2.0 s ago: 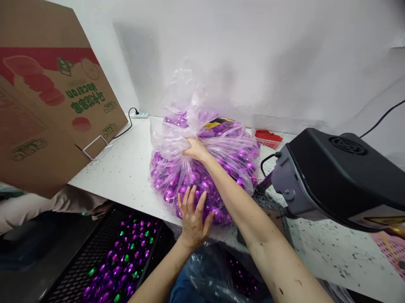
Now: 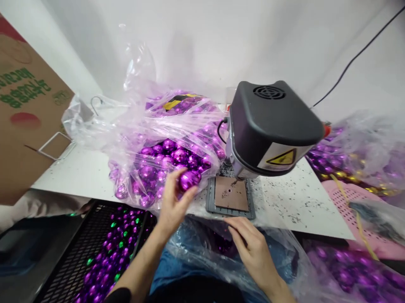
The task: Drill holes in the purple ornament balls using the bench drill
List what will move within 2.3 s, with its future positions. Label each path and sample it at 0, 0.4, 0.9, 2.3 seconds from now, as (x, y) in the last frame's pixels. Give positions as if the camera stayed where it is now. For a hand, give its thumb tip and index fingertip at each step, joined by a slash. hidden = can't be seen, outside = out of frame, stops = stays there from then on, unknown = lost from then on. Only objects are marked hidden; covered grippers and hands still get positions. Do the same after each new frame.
purple ornament ball: (187, 180) (223, 211) (224, 187) (234, 190)
left hand: (199, 187)/(191, 169) (227, 223)/(225, 196) (223, 182)/(223, 182) (239, 193)/(235, 179)
right hand: (231, 229)/(223, 220) (224, 217)/(224, 202) (262, 210)/(259, 202) (338, 115)/(313, 114)

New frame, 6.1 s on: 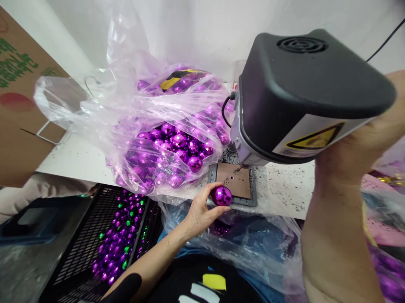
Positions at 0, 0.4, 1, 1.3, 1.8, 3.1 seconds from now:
purple ornament ball: (221, 196) (216, 192) (218, 196) (225, 201) (223, 222) hidden
left hand: (229, 208)/(222, 185) (208, 181)/(225, 189) (206, 185)/(227, 197) (214, 188)/(235, 202) (232, 232)/(227, 212) (238, 181)/(236, 167)

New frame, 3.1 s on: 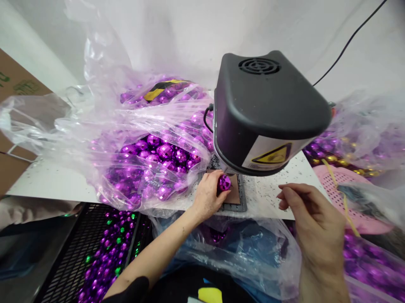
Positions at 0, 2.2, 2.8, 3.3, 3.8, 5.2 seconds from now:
red drill feed handle: (333, 110) (278, 202) hidden hidden hidden (350, 120)
purple ornament ball: (224, 183) (224, 183) (219, 202) hidden hidden hidden
purple ornament ball: hidden hidden hidden hidden (204, 180) (222, 182)
left hand: (227, 188)/(224, 174) (230, 189)/(226, 174) (222, 209)/(225, 189) (194, 161)/(203, 150) (202, 176)/(206, 173) (226, 189)/(223, 174)
right hand: (283, 190)/(281, 187) (262, 187)/(263, 193) (309, 97)/(299, 110) (300, 101)/(299, 112) (306, 97)/(298, 113) (318, 110)/(303, 119)

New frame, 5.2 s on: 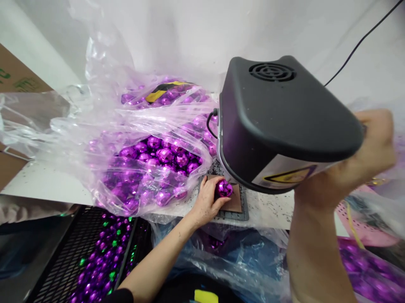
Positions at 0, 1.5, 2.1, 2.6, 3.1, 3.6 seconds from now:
red drill feed handle: (364, 131) (299, 220) hidden hidden hidden (352, 118)
purple ornament ball: (223, 189) (224, 189) (222, 194) (214, 249) hidden hidden
purple ornament ball: hidden hidden hidden hidden (199, 183) (214, 191)
left hand: (227, 196)/(224, 180) (232, 199)/(226, 180) (227, 205)/(223, 185) (191, 171)/(188, 157) (199, 185)/(199, 171) (218, 192)/(214, 182)
right hand: (337, 123)/(316, 129) (266, 201)/(271, 204) unknown

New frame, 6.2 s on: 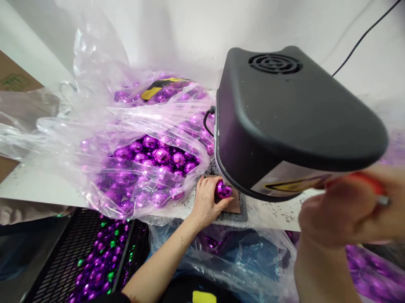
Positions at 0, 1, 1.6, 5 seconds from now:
red drill feed handle: (366, 183) (358, 117) (357, 126) hidden
purple ornament ball: hidden (162, 153) (208, 194) (223, 192)
left hand: (230, 196)/(225, 182) (172, 154)/(162, 142) (210, 191)/(211, 185) (229, 197)/(227, 183)
right hand: (328, 185)/(309, 171) (330, 107)/(315, 127) (325, 106)/(312, 127) unknown

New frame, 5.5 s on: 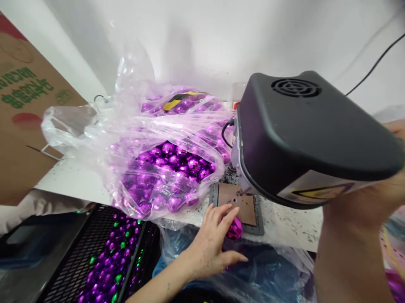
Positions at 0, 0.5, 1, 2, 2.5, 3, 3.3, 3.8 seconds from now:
red drill feed handle: hidden (387, 133) (388, 134) (403, 168) outside (344, 240) (337, 238) hidden
purple ornament ball: hidden hidden (227, 196) (237, 200) stops
left hand: (240, 246)/(236, 206) (202, 162)/(194, 157) (226, 192)/(227, 185) (246, 205)/(242, 195) stops
right hand: (366, 128)/(339, 138) (351, 122)/(337, 136) (353, 118)/(336, 136) (367, 119)/(335, 134) (385, 164)/(342, 165) (307, 218)/(313, 214) (312, 220)/(309, 216) unknown

